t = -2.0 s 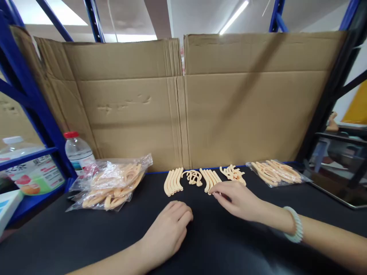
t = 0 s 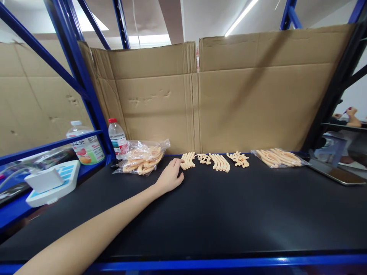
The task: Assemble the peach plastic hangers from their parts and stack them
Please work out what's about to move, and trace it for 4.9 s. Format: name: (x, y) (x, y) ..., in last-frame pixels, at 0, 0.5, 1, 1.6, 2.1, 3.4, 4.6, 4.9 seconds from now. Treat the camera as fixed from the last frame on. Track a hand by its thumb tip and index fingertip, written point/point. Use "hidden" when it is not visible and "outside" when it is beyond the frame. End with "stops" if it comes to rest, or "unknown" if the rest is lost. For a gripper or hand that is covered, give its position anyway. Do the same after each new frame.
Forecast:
peach plastic hanger arm: (183, 161) (183, 161) (183, 161) (183, 161) (181, 162) (194, 167) (187, 177) (189, 179)
peach plastic hanger hook: hidden hidden hidden hidden (198, 158) (214, 179) (214, 175) (215, 174)
left hand: (181, 173)/(185, 164) (181, 174)/(186, 165) (181, 173)/(185, 165) (181, 172)/(185, 167) (181, 171)/(184, 172) (204, 181)/(196, 171) (208, 186)/(199, 182) (210, 189)/(202, 185)

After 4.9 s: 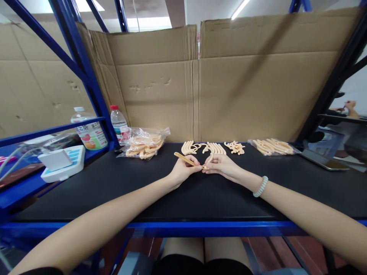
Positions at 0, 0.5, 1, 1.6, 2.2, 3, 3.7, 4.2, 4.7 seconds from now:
peach plastic hanger arm: (186, 160) (188, 158) (188, 156) (183, 154) (183, 155) (186, 158) (187, 157) (186, 154) (181, 154)
peach plastic hanger hook: (210, 157) (211, 153) (211, 151) (207, 147) (204, 148) (201, 152) (199, 156) (200, 153) (204, 146)
peach plastic hanger arm: hidden hidden hidden (211, 147) (218, 147) (214, 146) (213, 149) (211, 151) (214, 155)
left hand: (205, 168)/(198, 166) (208, 167)/(198, 164) (207, 167)/(198, 162) (202, 162)/(200, 158) (203, 163)/(199, 160) (206, 171)/(202, 165) (206, 171)/(202, 166) (204, 169)/(199, 164) (194, 157)/(192, 156)
right hand: (205, 166)/(207, 165) (204, 165)/(207, 163) (205, 161)/(204, 156) (214, 157)/(207, 155) (222, 142)/(218, 142) (211, 160)/(211, 154) (208, 163)/(207, 158) (205, 170)/(208, 163) (217, 155)/(219, 152)

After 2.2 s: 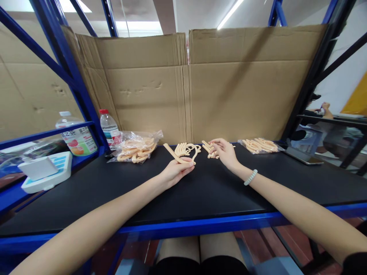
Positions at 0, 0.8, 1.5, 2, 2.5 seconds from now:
peach plastic hanger hook: (196, 149) (193, 153) (191, 157) (192, 154) (196, 147)
peach plastic hanger arm: (209, 147) (205, 147) (204, 150) (202, 152) (205, 156)
left hand: (195, 164)/(191, 161) (198, 171)/(194, 166) (198, 171)/(193, 167) (195, 169)/(191, 165) (186, 158)/(184, 158)
right hand: (212, 143)/(208, 143) (203, 161)/(202, 154) (199, 163)/(198, 159) (197, 170)/(199, 164) (207, 155)/(210, 153)

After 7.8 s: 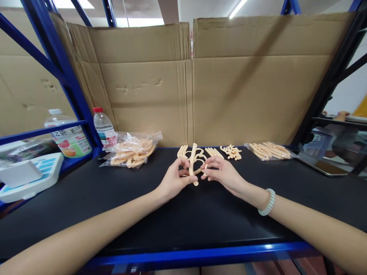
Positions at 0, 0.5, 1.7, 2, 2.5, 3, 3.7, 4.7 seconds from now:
peach plastic hanger arm: (192, 163) (179, 170) (183, 175) (182, 176) (182, 177) (184, 177) (183, 171) (180, 168)
peach plastic hanger hook: (204, 160) (208, 165) (207, 163) (207, 163) (207, 164) (209, 166) (207, 161) (202, 156)
left hand: (200, 178)/(189, 169) (199, 175)/(189, 175) (204, 183)/(192, 183) (203, 182)/(191, 182) (205, 184)/(191, 183) (206, 184)/(193, 183) (202, 178)/(192, 171) (201, 175)/(194, 172)
right hand: (203, 171)/(207, 163) (203, 170)/(205, 170) (200, 174)/(205, 178) (202, 174)/(207, 178) (200, 176)/(206, 179) (203, 179)/(208, 181) (199, 173)/(206, 177) (217, 147)/(215, 148)

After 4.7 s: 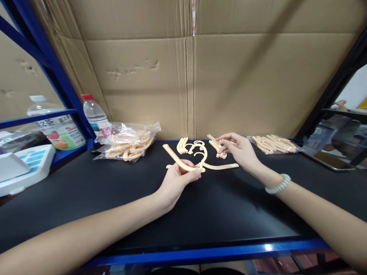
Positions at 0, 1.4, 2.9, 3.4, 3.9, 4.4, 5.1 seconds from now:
peach plastic hanger arm: (180, 163) (180, 162) (187, 167) (187, 172) (189, 169) stops
peach plastic hanger hook: (204, 150) (195, 157) (206, 149) (201, 156) (203, 155) stops
peach plastic hanger arm: (216, 142) (209, 155) (222, 167) stops
left hand: (203, 170)/(195, 167) (200, 178)/(189, 169) (183, 167)/(180, 166) (179, 173)/(182, 168) (179, 169)/(181, 168) (180, 168)/(182, 167) (172, 158)/(176, 156)
right hand: (221, 140)/(217, 140) (202, 176)/(199, 170) (229, 168)/(229, 167) (226, 173)/(225, 168) (227, 169)/(225, 167) (228, 166)/(225, 164) (232, 146)/(230, 149)

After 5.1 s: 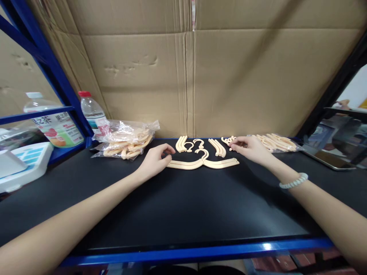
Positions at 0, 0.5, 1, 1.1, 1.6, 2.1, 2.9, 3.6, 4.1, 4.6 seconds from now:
peach plastic hanger arm: (178, 144) (178, 144) (178, 144) (178, 144) (176, 145) (170, 145) (188, 156) (181, 167) (182, 171) (183, 173)
peach plastic hanger hook: (189, 144) (189, 144) (189, 144) (189, 144) (188, 145) (191, 134) (209, 159) (214, 160) (209, 156) (212, 157)
left hand: (170, 157)/(175, 155) (168, 156)/(174, 154) (166, 153)/(173, 152) (166, 152)/(173, 151) (170, 150)/(178, 147) (171, 148)/(174, 151) (199, 170)/(190, 151) (202, 175)/(195, 175) (202, 176)/(195, 180) (205, 179)/(193, 183)
right hand: (231, 145)/(230, 148) (233, 144)/(232, 148) (233, 145)/(231, 148) (229, 145)/(227, 149) (189, 150)/(188, 151) (192, 139)/(190, 140) (211, 162)/(208, 158) (208, 169)/(207, 167) (206, 169)/(205, 172) (204, 173)/(211, 174)

